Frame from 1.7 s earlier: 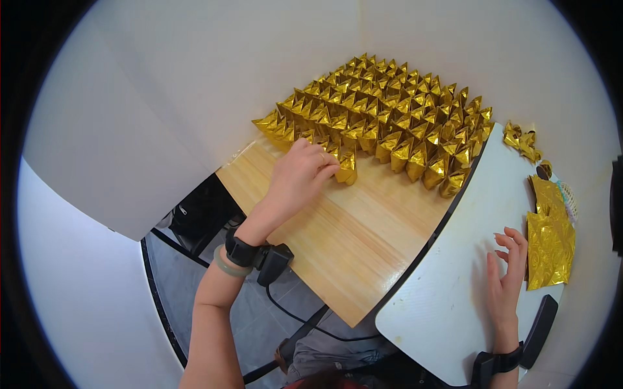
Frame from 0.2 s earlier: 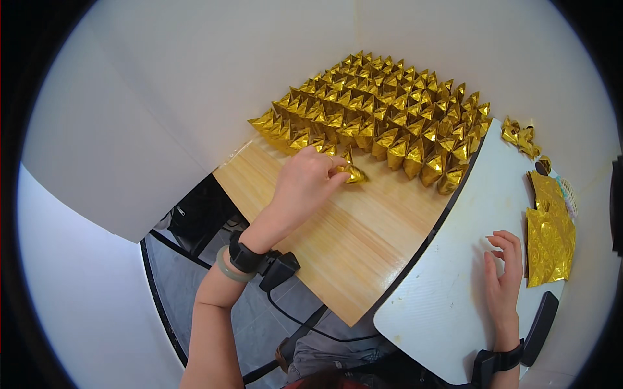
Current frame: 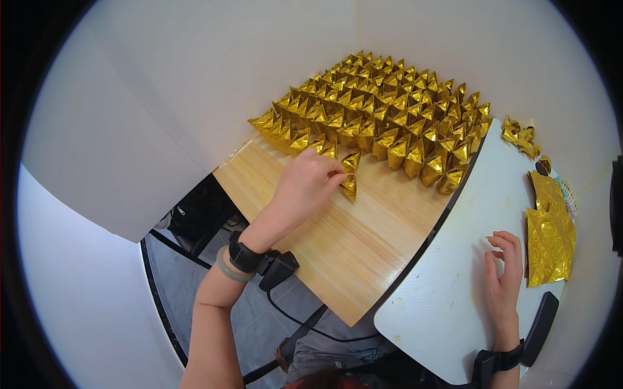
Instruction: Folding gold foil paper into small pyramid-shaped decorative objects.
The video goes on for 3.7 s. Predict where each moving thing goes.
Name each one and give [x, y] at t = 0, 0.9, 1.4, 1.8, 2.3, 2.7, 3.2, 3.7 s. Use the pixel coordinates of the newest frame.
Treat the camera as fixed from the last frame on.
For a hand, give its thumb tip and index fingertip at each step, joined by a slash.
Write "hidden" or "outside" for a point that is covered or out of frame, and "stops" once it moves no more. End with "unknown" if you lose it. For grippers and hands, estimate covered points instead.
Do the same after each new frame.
folded gold foil ingot: [349, 186] [341, 160] [342, 177] [340, 172] [343, 168] [351, 166] [346, 167] [346, 167]
folded gold foil ingot: [350, 161] [350, 161] [350, 161] [354, 161] [356, 176] [352, 198] [339, 199] hidden
left hand: [344, 179]/[341, 170] [327, 176]/[328, 168] [344, 192]/[336, 180] [350, 197]/[345, 192] [346, 190]/[344, 186] [351, 184]/[350, 174] [357, 242]/[357, 226] [336, 176]/[337, 168]
right hand: [490, 258]/[491, 241] [488, 255]/[486, 245] [380, 200]/[391, 197] [368, 179]/[379, 183] [391, 216]/[396, 213] [393, 240]/[394, 232] [372, 253]/[372, 241] [387, 242]/[386, 234]

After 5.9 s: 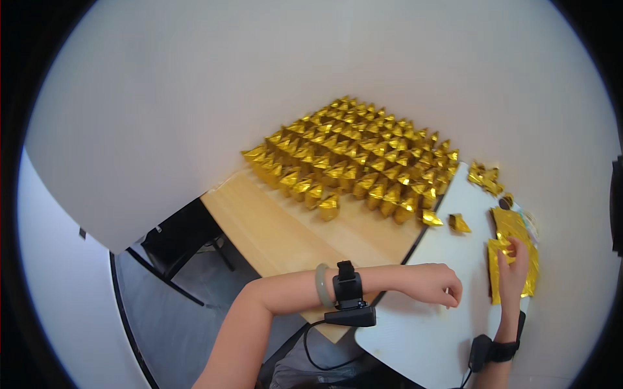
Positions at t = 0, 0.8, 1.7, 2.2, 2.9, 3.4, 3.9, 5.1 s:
folded gold foil ingot: [430, 219] hidden [414, 208] [405, 207] stops
folded gold foil ingot: [458, 225] [458, 224] [453, 210] [420, 213] [424, 217] stops
left hand: [450, 307]/[449, 306] [429, 232]/[432, 228] [411, 206]/[416, 202] [394, 198]/[400, 192] [396, 204]/[401, 198] [424, 256]/[430, 253] [440, 296]/[452, 281] [438, 282]/[454, 268]
right hand: [501, 253]/[507, 244] [453, 235]/[466, 225] [464, 214]/[466, 214] [426, 211]/[429, 209] [443, 213]/[447, 211] [486, 265]/[499, 266] [500, 254]/[503, 262] [507, 260]/[505, 258]

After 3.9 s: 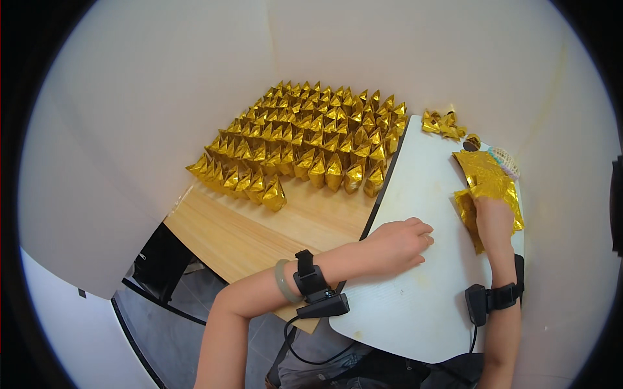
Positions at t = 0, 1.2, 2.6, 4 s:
gold foil paper sheet: [487, 204] [497, 204] [425, 242] [415, 222]
left hand: [415, 261]/[425, 242] [408, 247]/[422, 227] [416, 250]/[418, 240] [418, 264]/[427, 235]
right hand: [475, 201]/[481, 207] [483, 206]/[480, 204] [465, 263]/[448, 247] [421, 266]/[434, 218]

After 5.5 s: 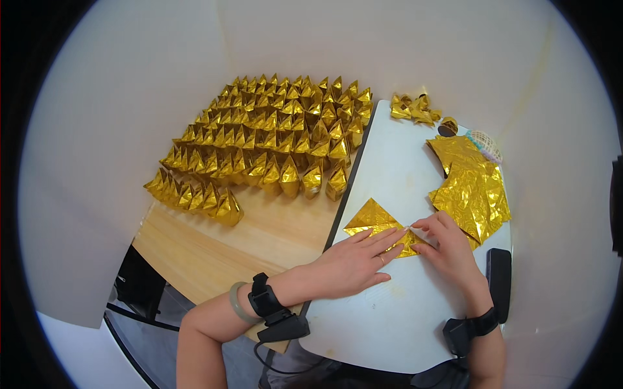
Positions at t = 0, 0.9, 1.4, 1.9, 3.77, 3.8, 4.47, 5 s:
gold foil paper sheet: [383, 229] [398, 243] [400, 245] [401, 250] [397, 231] [396, 231] [391, 241] [395, 239]
left hand: [388, 278]/[404, 245] [378, 254]/[384, 247] [377, 259]/[395, 233] [376, 258]/[393, 230] [388, 276]/[380, 225] [388, 276]/[380, 225] [376, 258]/[383, 244] [377, 250]/[378, 242]
right hand: [416, 245]/[418, 229] [428, 250]/[420, 242] [406, 255]/[415, 227] [408, 258]/[424, 246] [396, 257]/[411, 216] [398, 255]/[411, 218] [407, 256]/[405, 243] [408, 250]/[412, 243]

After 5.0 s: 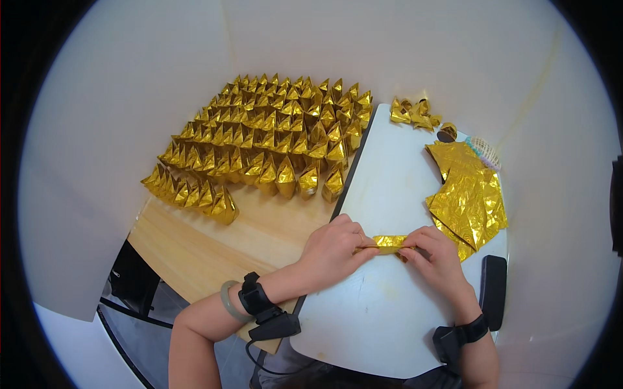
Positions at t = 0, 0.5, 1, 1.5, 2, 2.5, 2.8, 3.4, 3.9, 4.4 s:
gold foil paper sheet: [388, 243] [381, 254] [386, 252] [393, 253] [391, 259] [381, 258] [382, 259] [374, 260] stops
left hand: [370, 254]/[371, 246] [368, 250]/[371, 239] [369, 255]/[386, 246] [360, 257]/[389, 246] [362, 259]/[386, 257] [369, 255]/[386, 241] [372, 255]/[387, 249] [370, 253]/[374, 246] stops
right hand: [401, 254]/[405, 248] [399, 251]/[401, 242] [391, 252]/[405, 235] [411, 241]/[422, 231] [402, 243]/[405, 235] [390, 259]/[391, 244] [387, 262]/[393, 248] [383, 267]/[387, 251] [398, 261]/[395, 255] [388, 262]/[400, 242]

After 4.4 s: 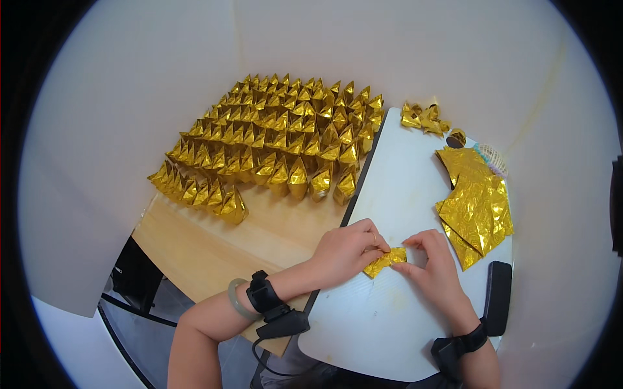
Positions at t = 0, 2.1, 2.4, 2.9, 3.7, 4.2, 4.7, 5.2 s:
gold foil paper sheet: [386, 261] [399, 259] [398, 259] [400, 260] [389, 262] stops
left hand: [379, 256]/[384, 251] [381, 267]/[388, 254] [382, 266]/[386, 251] [382, 267]/[385, 251] [382, 267]/[383, 252] [377, 256]/[383, 252] [379, 257]/[384, 252] [380, 272]/[385, 254]
right hand: [397, 266]/[409, 246] [428, 242]/[428, 234] [424, 241]/[429, 224] [427, 240]/[424, 224] [402, 263]/[408, 247] [407, 269]/[407, 264] [408, 271]/[404, 266] [408, 260]/[404, 247]

